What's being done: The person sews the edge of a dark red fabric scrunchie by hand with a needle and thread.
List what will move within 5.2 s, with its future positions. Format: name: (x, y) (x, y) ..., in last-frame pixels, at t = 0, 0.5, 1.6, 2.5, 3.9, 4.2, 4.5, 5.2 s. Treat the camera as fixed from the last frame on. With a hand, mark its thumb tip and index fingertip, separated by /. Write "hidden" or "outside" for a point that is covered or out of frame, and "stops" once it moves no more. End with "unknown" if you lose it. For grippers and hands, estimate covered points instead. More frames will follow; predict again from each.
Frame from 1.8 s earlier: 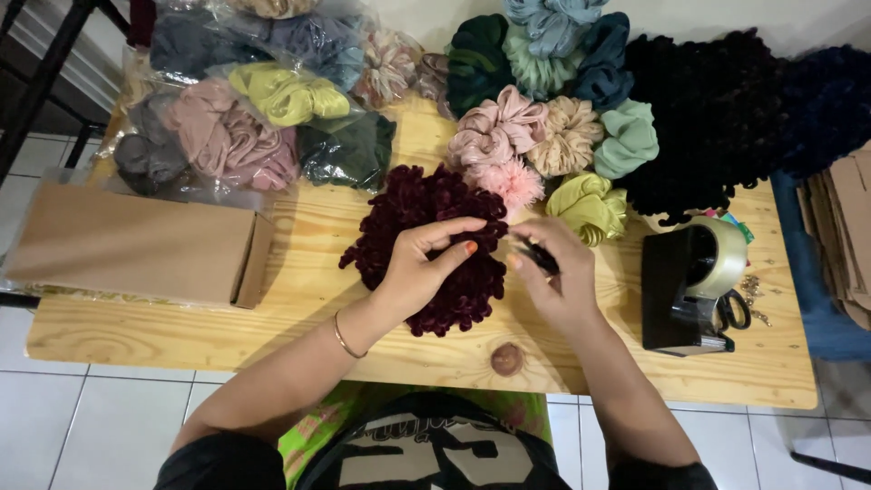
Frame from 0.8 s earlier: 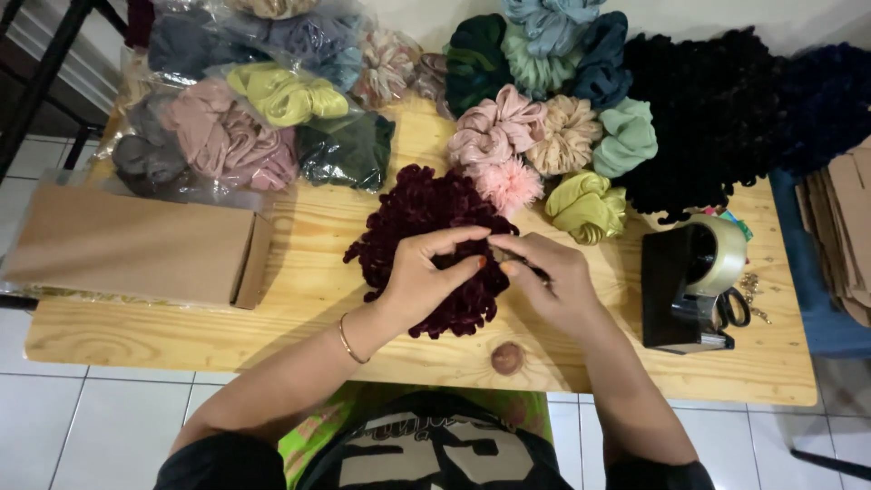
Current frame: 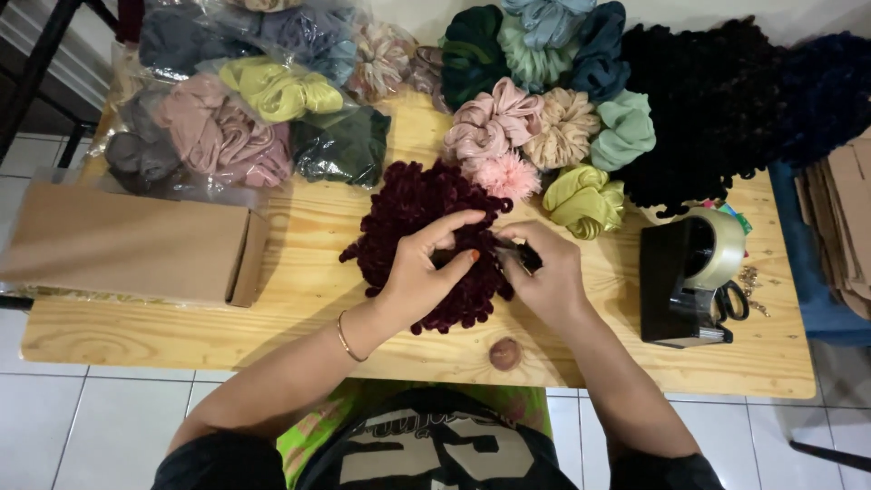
dark red fluffy scrunchie: (427, 245) (434, 254) (436, 251) (452, 260) (443, 262) (448, 263) (445, 260) (436, 255)
small black thread snips: (519, 253) (527, 247) (526, 251) (548, 227) (529, 251) (534, 230) stops
left hand: (480, 247)/(485, 207) (481, 258)/(464, 273) (481, 255)/(471, 255) (488, 267)/(474, 266) (482, 256)/(466, 266) (488, 274)/(477, 265) (483, 276)/(473, 255) (461, 249)/(485, 234)
right hand: (497, 249)/(495, 233) (491, 242)/(502, 232) (493, 241)/(503, 229) (526, 215)/(526, 206) (479, 255)/(501, 216) (499, 227)/(508, 218) (503, 225)/(512, 214) (525, 221)/(510, 200)

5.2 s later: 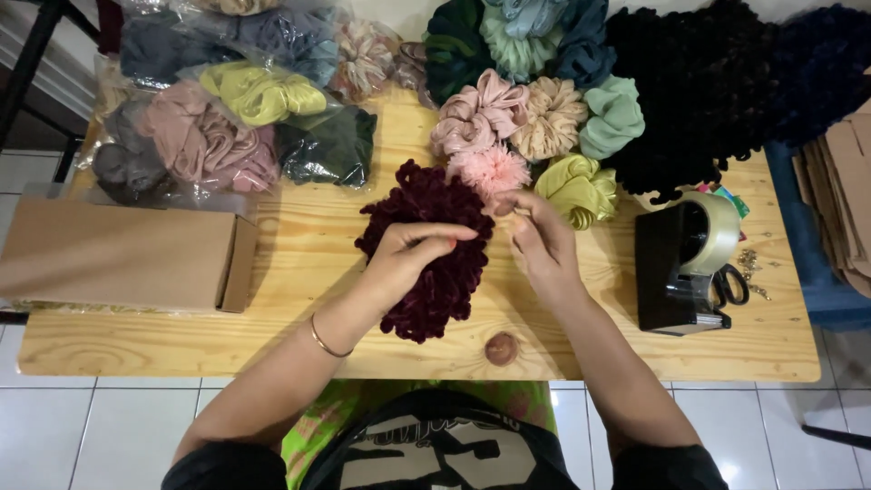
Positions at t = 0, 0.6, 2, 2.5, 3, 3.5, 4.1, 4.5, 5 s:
small black thread snips: (524, 218) hidden (483, 278) (506, 249) (502, 259) (489, 272) (526, 239) (505, 246) (516, 244)
left hand: (450, 243)/(475, 227) (459, 255)/(471, 217) (453, 233)/(454, 193) (481, 272)/(465, 188) (474, 252)/(457, 190) (478, 273)/(456, 190) (468, 250)/(466, 200) (474, 261)/(476, 215) (470, 257)/(463, 224)
right hand: (514, 212)/(499, 192) (476, 251)/(470, 238) (468, 278)/(450, 264) (494, 249)/(483, 232) (484, 259)/(470, 241) (471, 281)/(456, 252) (489, 229)/(491, 221) (472, 240)/(479, 227) (476, 233)/(486, 219)

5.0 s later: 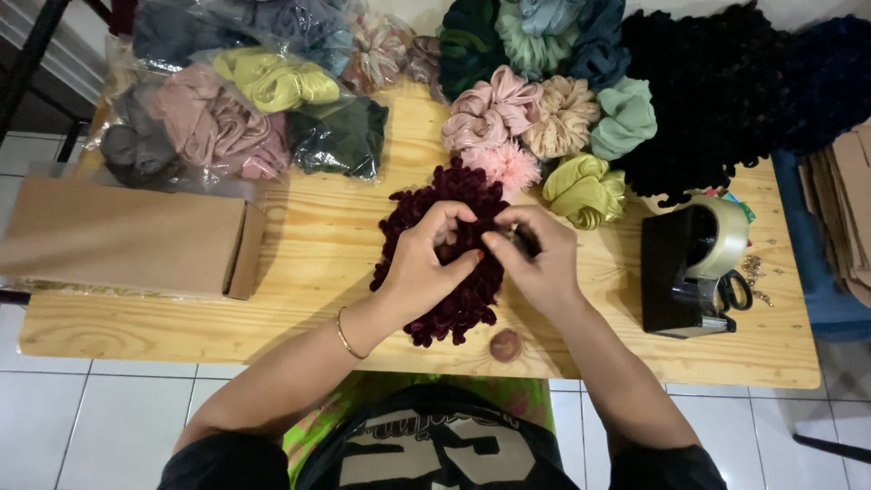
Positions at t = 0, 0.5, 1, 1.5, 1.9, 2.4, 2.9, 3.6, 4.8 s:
left hand: (478, 252)/(472, 220) (477, 236)/(483, 220) (473, 235)/(478, 226) (480, 238)/(481, 205) (480, 241)/(482, 206) (477, 237)/(481, 204) (472, 235)/(475, 202) (469, 230)/(472, 202) (462, 240)/(467, 176)
right hand: (484, 230)/(495, 216) (484, 228)/(494, 208) (490, 228)/(499, 223) (508, 242)/(493, 224) (514, 230)/(496, 218) (505, 233)/(489, 224) (501, 241)/(488, 219) (501, 244)/(482, 235) (490, 250)/(485, 217)

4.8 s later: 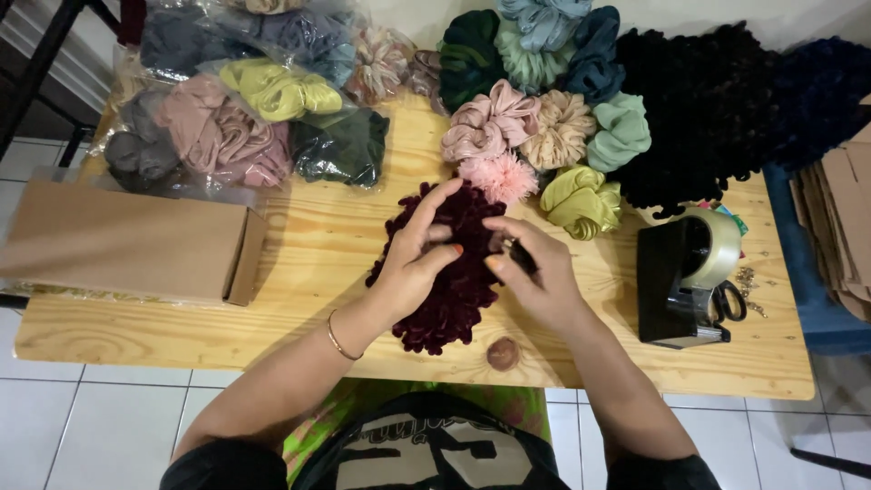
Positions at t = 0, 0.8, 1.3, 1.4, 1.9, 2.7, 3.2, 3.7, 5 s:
dark red fluffy scrunchie: (437, 264) (444, 270) (441, 243) (434, 236) (444, 256) (437, 243) (437, 247) (418, 232) (423, 233)
small black thread snips: (517, 253) (521, 243) (522, 239) (513, 243) (521, 244) (539, 241) (548, 236) (501, 187) (508, 165)
left hand: (462, 248)/(468, 185) (481, 256)/(445, 232) (455, 229)/(470, 223) (447, 224)/(461, 212) (477, 257)/(476, 255) (472, 242)/(464, 224) (474, 242)/(465, 231) (446, 236)/(439, 222) (442, 229)/(468, 194)
right hand: (489, 258)/(485, 226) (485, 230)/(496, 217) (493, 233)/(497, 228) (483, 239)/(487, 234) (483, 229)/(493, 217) (512, 233)/(510, 222) (519, 216)/(522, 211) (476, 172)/(475, 172) (471, 181)/(475, 161)

